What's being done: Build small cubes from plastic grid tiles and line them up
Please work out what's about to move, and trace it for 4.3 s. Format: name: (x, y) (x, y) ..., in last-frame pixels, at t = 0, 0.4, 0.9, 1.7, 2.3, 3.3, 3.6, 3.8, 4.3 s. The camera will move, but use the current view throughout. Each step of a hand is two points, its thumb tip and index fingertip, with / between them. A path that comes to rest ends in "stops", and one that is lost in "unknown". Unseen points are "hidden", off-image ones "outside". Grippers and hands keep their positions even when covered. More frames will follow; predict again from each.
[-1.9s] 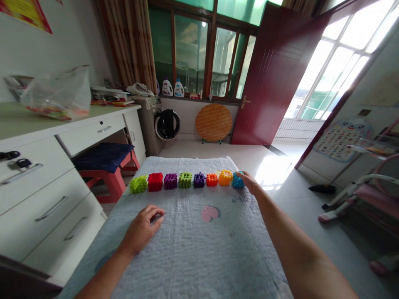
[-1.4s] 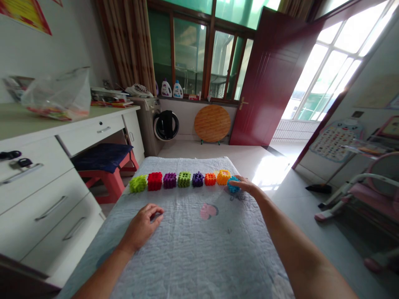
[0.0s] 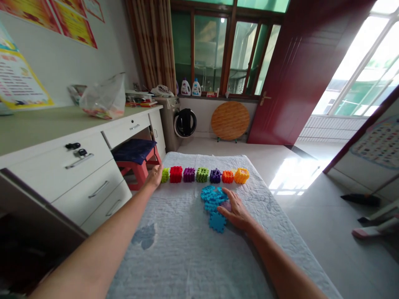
lime green grid tile stack: (165, 175) (164, 181) (170, 190) (202, 215) (193, 220) stops
red grid tile stack: (176, 174) (176, 174) (176, 174) (176, 174) (176, 174) (187, 189) (199, 192) (198, 189) (194, 192)
yellow grid tile stack: (241, 175) (241, 175) (241, 175) (241, 175) (240, 175) (237, 185) (216, 190) (212, 196) (222, 198)
left hand: (162, 164)/(164, 168) (169, 173)/(167, 176) (176, 191)/(173, 182) (204, 212)/(202, 194) (180, 191)/(182, 185) (187, 194)/(186, 180) (197, 195)/(201, 177) (192, 198)/(199, 179) (189, 180)/(191, 166)
right hand: (219, 208)/(221, 190) (220, 205)/(222, 188) (218, 207)/(220, 189) (238, 200)/(231, 192) (236, 182)/(242, 170) (232, 189)/(234, 179) (211, 199)/(213, 182) (214, 194)/(211, 190) (222, 182)/(223, 168)

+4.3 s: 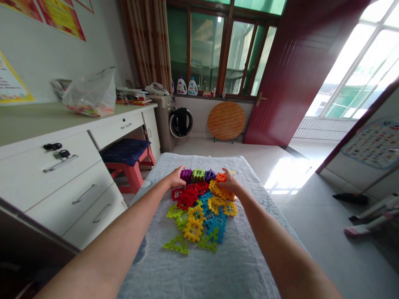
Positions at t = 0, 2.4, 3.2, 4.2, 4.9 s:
orange grid tile stack: (221, 178) (206, 192) hidden hidden hidden
pile of mixed colorful grid tiles: hidden (198, 206) (204, 208) (206, 208) (210, 207)
left hand: (184, 183)/(187, 168) (207, 206)/(200, 177) (212, 193)/(204, 168) (205, 228)/(193, 191) (211, 205)/(202, 180)
right hand: (220, 184)/(221, 170) (209, 180)/(206, 180) (231, 180)/(225, 176) (212, 199)/(218, 184) (221, 194)/(216, 183)

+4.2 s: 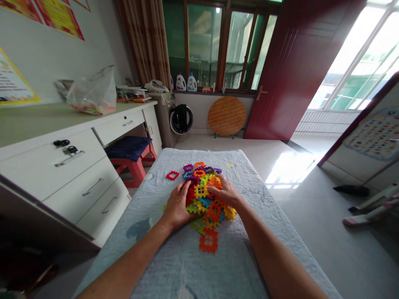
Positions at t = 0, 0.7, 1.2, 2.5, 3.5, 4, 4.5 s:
left hand: (202, 213)/(191, 181) (206, 192)/(198, 170) (195, 175)/(189, 163) (193, 164)/(188, 165) (199, 174)/(201, 167) (206, 163)/(201, 160) (203, 175)/(207, 174)
right hand: (208, 188)/(214, 175) (215, 182)/(212, 173) (221, 179)/(218, 177) (221, 177)/(224, 173) (217, 178)/(212, 175) (227, 175)/(225, 176) (218, 181)/(217, 175)

